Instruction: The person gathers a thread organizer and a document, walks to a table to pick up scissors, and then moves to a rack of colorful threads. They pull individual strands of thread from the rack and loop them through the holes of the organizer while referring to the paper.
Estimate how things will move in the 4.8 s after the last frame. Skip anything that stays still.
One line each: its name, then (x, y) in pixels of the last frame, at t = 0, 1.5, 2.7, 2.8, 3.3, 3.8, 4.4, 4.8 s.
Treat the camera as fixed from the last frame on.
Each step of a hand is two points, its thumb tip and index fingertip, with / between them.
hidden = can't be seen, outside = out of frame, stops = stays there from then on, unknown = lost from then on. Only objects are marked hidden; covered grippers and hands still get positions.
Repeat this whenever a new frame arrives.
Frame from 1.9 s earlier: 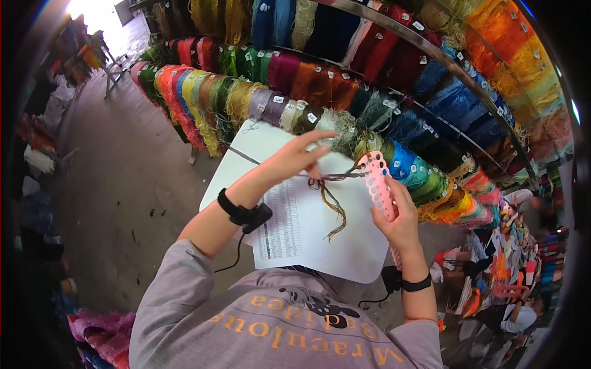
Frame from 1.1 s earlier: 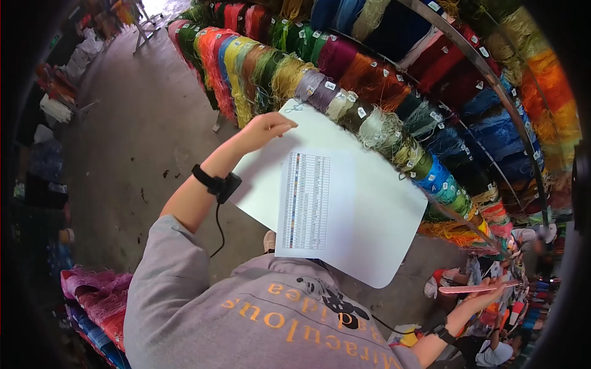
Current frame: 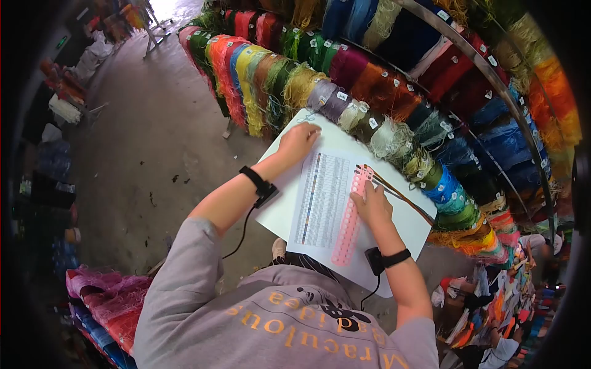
pink perforated thread organizer: (352, 216) (356, 214) (322, 160) stops
bunch of pale lavender thread strands: hidden (312, 114) (308, 133) (296, 142) (385, 272) (354, 160) (359, 162) (413, 254)
left hand: (317, 135)/(318, 131) (305, 113)/(309, 113) (306, 134)/(310, 137) (306, 127)/(309, 131) (299, 105)/(298, 105) (301, 112)/(300, 111) (293, 102)/(296, 101) (310, 109)/(306, 109)
right hand: (353, 197)/(369, 184) (357, 185)/(356, 178) (309, 135)/(302, 140) (303, 141)/(295, 147) (472, 338)/(470, 332) (354, 148)/(347, 150) (409, 190)/(405, 193) (475, 347)/(480, 342)

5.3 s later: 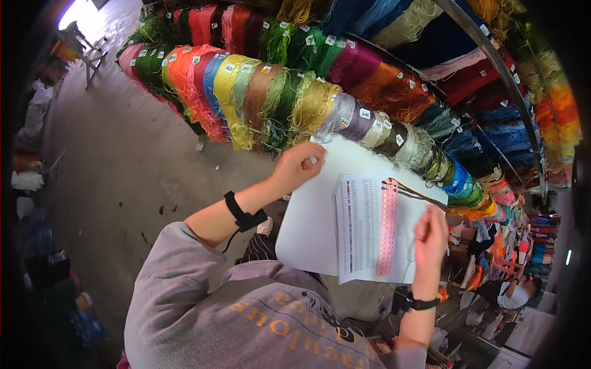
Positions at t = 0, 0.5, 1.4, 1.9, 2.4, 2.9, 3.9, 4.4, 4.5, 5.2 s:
bunch of pale lavender thread strands: (438, 226) (384, 217) (456, 274) (414, 231) (397, 217) (428, 236) (410, 253) (504, 245) (513, 248) (437, 298)
left hand: (320, 164)/(319, 159) (328, 201)/(333, 197) (322, 141)/(318, 137) (321, 188)/(320, 185) (327, 219)/(328, 216) (308, 143)/(310, 143) (334, 244)/(339, 242) (305, 210)/(308, 207) (304, 209)/(307, 206) (356, 335)/(379, 298)
right hand: (436, 210)/(428, 208) (369, 193)/(359, 200) (492, 272)/(490, 266) (385, 193)/(376, 192) (349, 184)/(342, 190) (518, 297)/(515, 300) (370, 196)/(359, 197) unknown

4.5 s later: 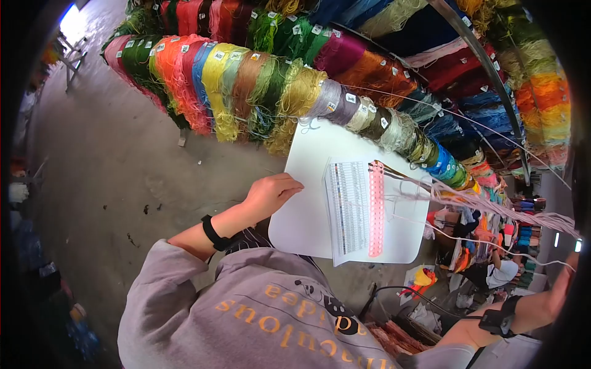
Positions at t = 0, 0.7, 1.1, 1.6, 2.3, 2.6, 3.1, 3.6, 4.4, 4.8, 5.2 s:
bunch of pale lavender thread strands: (503, 212) (451, 242) (410, 207) (359, 192) (351, 224) (375, 248) (380, 243) (377, 252) (380, 251) (384, 248) (385, 249)
left hand: (297, 190)/(299, 187) (380, 291)/(391, 257) (239, 237)/(250, 244) (194, 235)/(222, 230) (306, 239)/(314, 231) (386, 241)/(394, 235) (384, 233)/(392, 233) (385, 237)/(391, 236) (387, 234)/(394, 241) (394, 238)/(403, 235) (392, 238)/(398, 237)

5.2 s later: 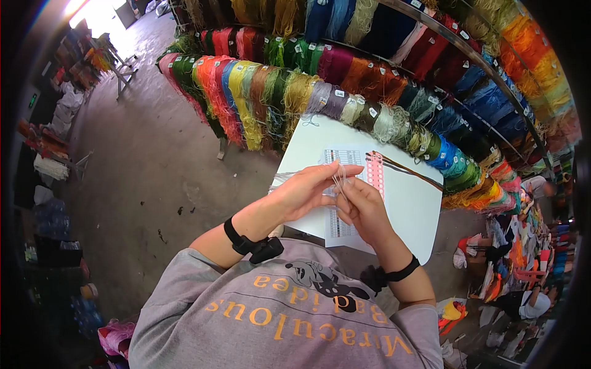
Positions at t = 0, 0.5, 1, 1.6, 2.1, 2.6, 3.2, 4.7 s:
pink perforated thread organizer: (376, 183) (376, 183) (376, 183) (386, 189) stops
bunch of pale lavender thread strands: (337, 180) (389, 161) (444, 195) (408, 188) (411, 188) (412, 189) (411, 188) (407, 183)
left hand: (335, 160)/(357, 176) (336, 172)/(338, 186) (308, 140)/(314, 146) (366, 158)/(369, 165) (370, 165)/(372, 163) (373, 163)/(374, 164) (374, 162)/(374, 163) (360, 142)/(369, 143)
right hand: (347, 185)/(340, 193) (436, 152)/(433, 150) (531, 209)/(528, 207) (378, 167)/(375, 166) (379, 165)/(378, 165) (379, 167)/(380, 162) (378, 166)/(377, 165) (375, 169)/(376, 160)

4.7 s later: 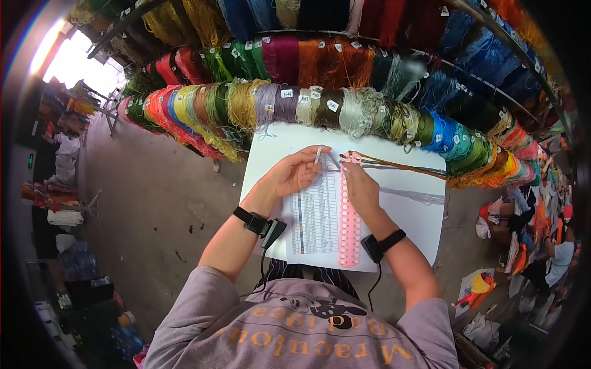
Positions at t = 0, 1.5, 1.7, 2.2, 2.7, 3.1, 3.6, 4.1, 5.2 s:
pink perforated thread organizer: (349, 210) (349, 210) (350, 211) (350, 213) (354, 212) (349, 211) (350, 210) (348, 212) (387, 216)
bunch of pale lavender thread strands: (388, 191) (392, 191) (392, 191) (312, 144) (289, 168) (287, 163) (290, 162) (291, 151) (316, 152)
left hand: (313, 155)/(328, 151) (344, 179)/(350, 172) (340, 166)/(340, 163) (308, 160)/(316, 144) (267, 165)/(268, 163) (322, 173)/(323, 171) (329, 173)/(331, 169) (295, 155)/(296, 152) (291, 213)/(292, 188)
right hand: (349, 176)/(347, 165) (354, 173)/(355, 165) (348, 174)/(349, 164) (343, 172)/(344, 165) (347, 173)/(351, 170) (346, 176)/(351, 168) (343, 177)/(349, 164) (342, 177)/(351, 165) (412, 202)/(410, 194)

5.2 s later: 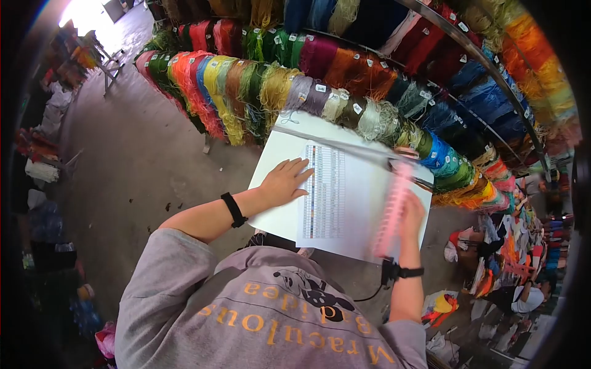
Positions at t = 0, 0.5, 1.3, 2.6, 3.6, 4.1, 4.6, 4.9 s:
pink perforated thread organizer: (393, 205) (411, 217) (347, 194) outside outside stops
printed paper color chart: (331, 196) (331, 196) (320, 194) outside outside stops
bunch of pale lavender thread strands: (332, 145) (443, 218) (405, 191) outside outside stops
left hand: (306, 193)/(312, 170) (299, 189)/(307, 166) (301, 151)/(300, 138) outside outside stops
right hand: (409, 200)/(408, 194) (421, 215)/(426, 207) (338, 207)/(353, 195) outside outside outside outside outside

